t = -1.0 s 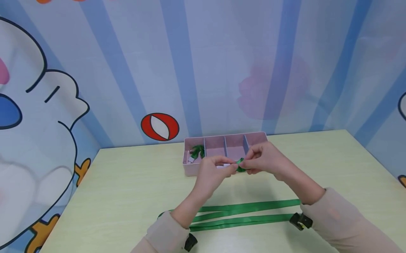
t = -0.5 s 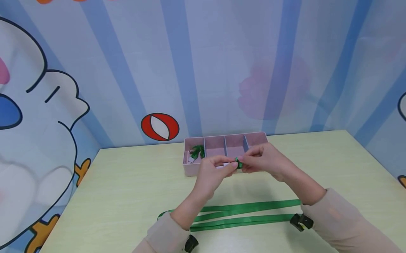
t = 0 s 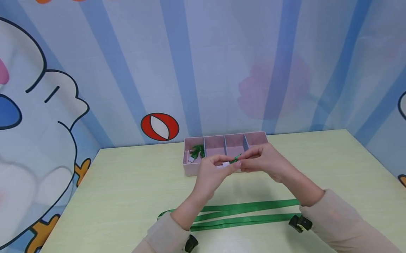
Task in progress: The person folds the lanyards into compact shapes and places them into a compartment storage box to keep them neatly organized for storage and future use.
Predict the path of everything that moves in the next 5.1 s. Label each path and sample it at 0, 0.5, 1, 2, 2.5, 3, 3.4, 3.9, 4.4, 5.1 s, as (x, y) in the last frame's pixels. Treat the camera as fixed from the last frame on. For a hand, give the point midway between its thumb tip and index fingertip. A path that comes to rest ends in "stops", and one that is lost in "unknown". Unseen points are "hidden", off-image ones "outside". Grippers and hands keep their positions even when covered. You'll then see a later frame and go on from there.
green lanyard with white clip: (235, 161) (238, 163) (239, 161) (238, 161) (237, 163) (235, 164) (234, 161) (226, 157) (223, 152) (216, 146)
left hand: (234, 159) (230, 158) (230, 157) (230, 157) (230, 161) (229, 162) (227, 160) (220, 157) (217, 152) (212, 147)
right hand: (235, 159) (239, 158) (238, 162) (240, 155) (240, 157) (238, 157) (242, 151) (263, 142) stops

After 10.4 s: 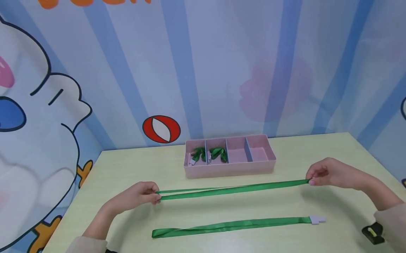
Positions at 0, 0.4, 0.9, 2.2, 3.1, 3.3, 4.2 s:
green lanyard with white clip: (235, 189) (231, 182) (231, 181) (237, 167) (239, 170) (240, 174) (238, 187)
left hand: (163, 192) (158, 180) (159, 183) (162, 171) (171, 162) (178, 161) (205, 157)
right hand: (301, 178) (298, 173) (299, 170) (306, 155) (303, 144) (297, 144) (266, 146)

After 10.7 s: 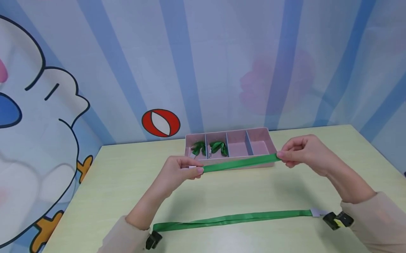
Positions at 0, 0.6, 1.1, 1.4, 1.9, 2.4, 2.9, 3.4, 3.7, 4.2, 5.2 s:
green lanyard with white clip: (240, 163) (242, 161) (242, 160) (241, 161) (242, 162) (243, 164) (244, 168) (243, 172) (244, 173) (242, 167) (244, 168)
left hand: (203, 164) (203, 161) (204, 160) (205, 159) (210, 158) (219, 158) (230, 159) (237, 162) (239, 162) (236, 159) (233, 159)
right hand: (272, 154) (276, 152) (273, 153) (272, 153) (268, 152) (262, 153) (251, 157) (242, 161) (241, 162) stops

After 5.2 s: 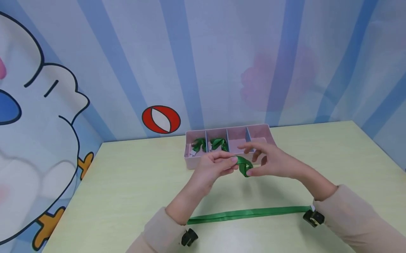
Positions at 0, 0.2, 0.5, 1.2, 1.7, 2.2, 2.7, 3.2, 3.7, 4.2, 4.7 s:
right hand: (239, 159) (245, 163) (252, 167) (262, 168) (263, 163) (257, 157) (255, 151) (258, 151) (257, 154) (258, 157) (253, 158)

